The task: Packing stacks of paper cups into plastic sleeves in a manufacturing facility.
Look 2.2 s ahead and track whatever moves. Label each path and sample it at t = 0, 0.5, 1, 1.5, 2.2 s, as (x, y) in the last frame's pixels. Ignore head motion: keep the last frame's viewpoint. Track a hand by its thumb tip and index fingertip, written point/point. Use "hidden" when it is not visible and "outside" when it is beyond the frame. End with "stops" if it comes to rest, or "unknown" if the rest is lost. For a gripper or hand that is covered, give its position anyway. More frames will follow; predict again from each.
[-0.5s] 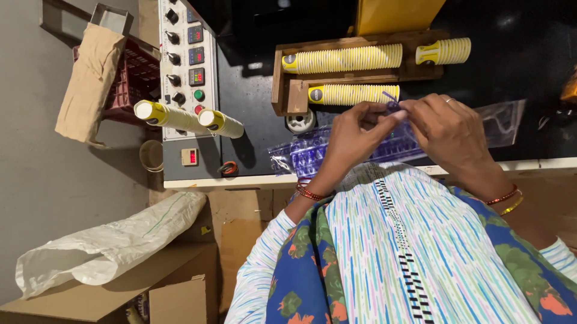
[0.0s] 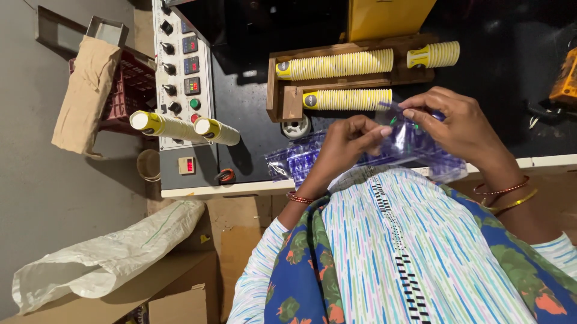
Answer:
clear plastic sleeve with purple print: (415, 142) (395, 144) (401, 145) (388, 144) (356, 142)
long stack of yellow paper cups: (335, 65) (335, 65) (335, 65) (335, 65) (342, 81)
left hand: (385, 131)/(377, 140) (389, 139)/(369, 150) (402, 153)/(380, 151) (382, 137)/(388, 122) (292, 94)/(293, 87)
right hand: (407, 116)/(404, 106) (391, 138)/(398, 129) (404, 126)/(406, 126) (394, 134)/(402, 143) (391, 84)/(398, 82)

